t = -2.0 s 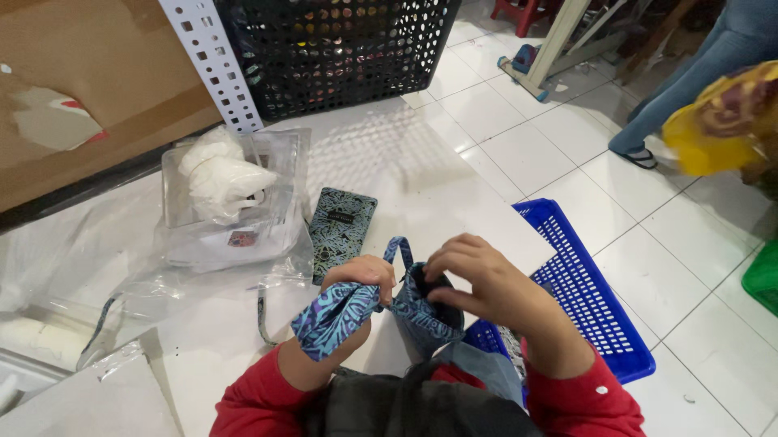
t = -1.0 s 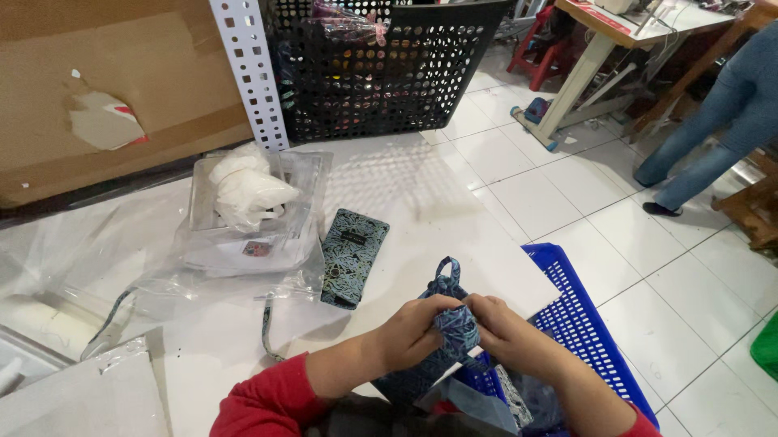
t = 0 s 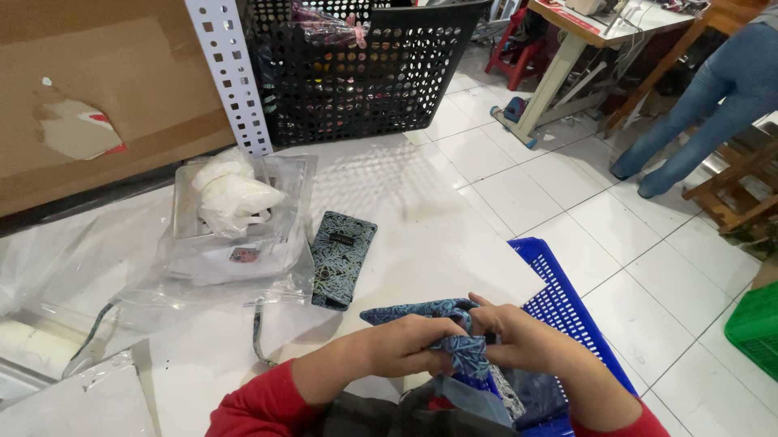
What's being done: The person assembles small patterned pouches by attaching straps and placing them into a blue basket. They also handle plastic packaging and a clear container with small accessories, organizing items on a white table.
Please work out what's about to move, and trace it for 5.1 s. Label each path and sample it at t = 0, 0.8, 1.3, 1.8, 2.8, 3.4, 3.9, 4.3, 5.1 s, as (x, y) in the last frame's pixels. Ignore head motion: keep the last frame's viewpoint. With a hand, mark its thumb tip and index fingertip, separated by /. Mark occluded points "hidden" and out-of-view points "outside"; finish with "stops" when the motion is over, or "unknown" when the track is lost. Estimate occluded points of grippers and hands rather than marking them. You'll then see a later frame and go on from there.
blue patterned pouch: (419, 313) (437, 317) (422, 362) (445, 326) (434, 311) (396, 309) (467, 361) (429, 355) (428, 341)
rolled blue patterned fabric: (463, 353) (458, 340) (438, 330) (420, 350) (431, 363) (431, 359) (434, 353) (403, 271) (376, 252)
left hand: (448, 360)/(462, 348) (441, 347)/(456, 328) (427, 337)/(445, 321) (417, 346)/(440, 330) (426, 354)/(446, 338) (438, 351)/(449, 337) (433, 345)/(446, 326) (415, 292)/(420, 290) (394, 278)/(403, 265)
right hand: (475, 349)/(475, 347) (488, 360)/(477, 343) (488, 318)/(485, 305) (462, 326)/(473, 282) (445, 350)/(449, 315) (449, 322)/(438, 316) (488, 317)/(477, 307) (459, 313)/(483, 290) (446, 329)/(460, 313)

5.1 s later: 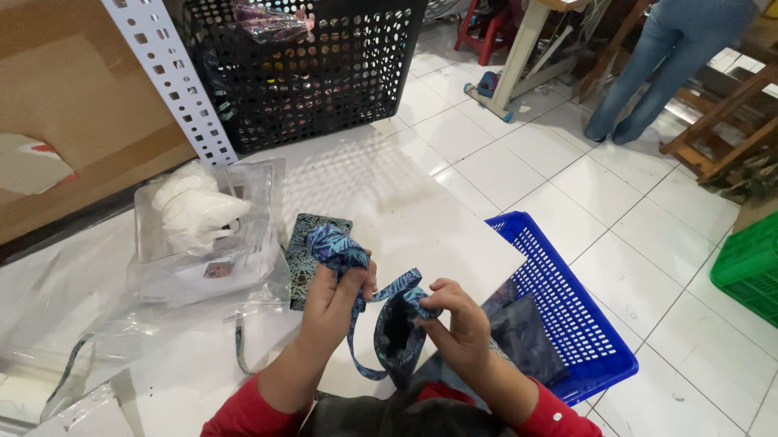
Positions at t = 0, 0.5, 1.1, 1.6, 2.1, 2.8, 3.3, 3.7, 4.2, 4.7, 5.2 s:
blue patterned pouch: (400, 334) (420, 344) (406, 347) (392, 323) (393, 323) (385, 320) (383, 309) (373, 304) (376, 314) (379, 303) (390, 297)
rolled blue patterned fabric: (338, 251) (415, 315) (395, 323) (396, 298) (392, 305) hidden hidden hidden hidden hidden hidden
left hand: (359, 275)/(367, 261) (398, 329)/(403, 310) (380, 346)/(378, 349) (368, 314)/(365, 317) (373, 320)/(370, 313) (375, 317)/(371, 322) (378, 346)/(375, 312) (389, 354)/(363, 338) (361, 356)/(367, 341) (381, 361)/(355, 337) (362, 341)/(361, 330)
right hand: (418, 319)/(428, 301) (437, 315)/(464, 312) (413, 326)/(435, 322) (422, 310)/(430, 280) (409, 323)/(403, 305) (412, 308)/(412, 294) (394, 313)/(390, 305) (405, 309)/(399, 305) (405, 318)/(398, 316) (404, 350)/(410, 272) (390, 339)/(390, 269)

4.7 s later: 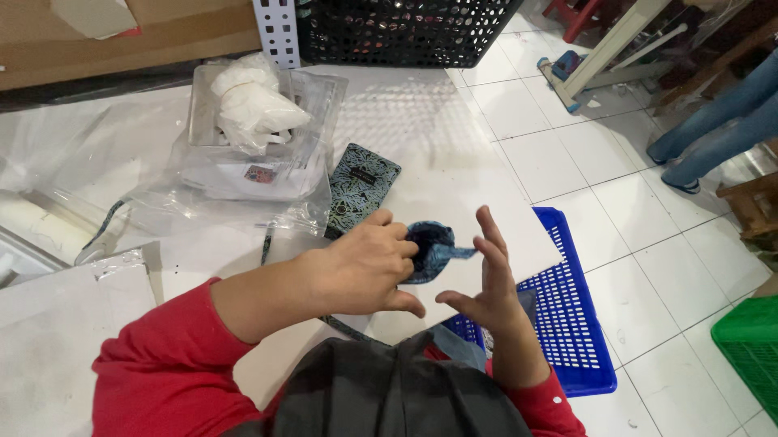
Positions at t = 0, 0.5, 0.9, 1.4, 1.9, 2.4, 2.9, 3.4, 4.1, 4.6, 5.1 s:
blue patterned pouch: (425, 251) (433, 249) (448, 255) (460, 242) (472, 222) (471, 209) (491, 208) (480, 205) (483, 205) (490, 210) (489, 211)
left hand: (412, 307)/(392, 276) (396, 282)/(398, 271) (429, 277)/(432, 240) (423, 255)/(446, 235) (431, 256)/(447, 250) (438, 241)/(444, 235) (448, 233)/(455, 223) (442, 230)/(452, 224) (450, 236)/(457, 225) (450, 239)/(453, 233) (449, 240)/(453, 234)
right hand: (438, 304)/(474, 231) (416, 288)/(438, 221) (432, 276)/(470, 253) (475, 262)/(480, 243) (457, 249)/(461, 234) (449, 248)/(459, 229) (459, 237)/(465, 224) (450, 243)/(460, 226) (455, 243)/(462, 228) (459, 245)/(468, 231) (457, 246)/(467, 231)

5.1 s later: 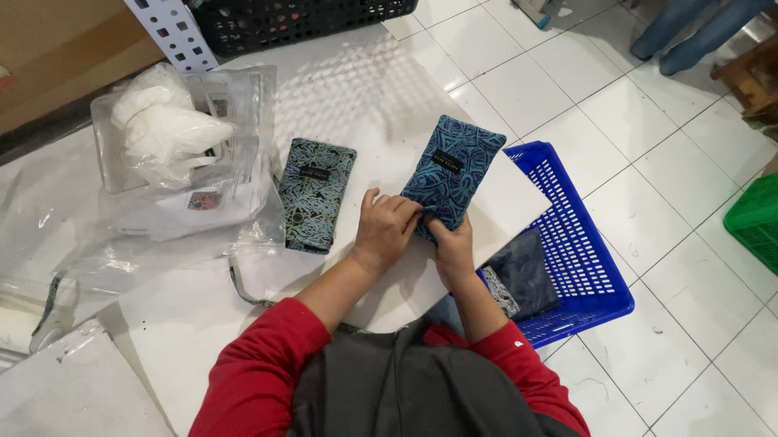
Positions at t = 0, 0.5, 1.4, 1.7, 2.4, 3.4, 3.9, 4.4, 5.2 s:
left hand: (417, 216)/(419, 209) (422, 217)/(418, 204) (402, 215)/(404, 224) (417, 216)/(412, 205) (415, 214)/(416, 208) stops

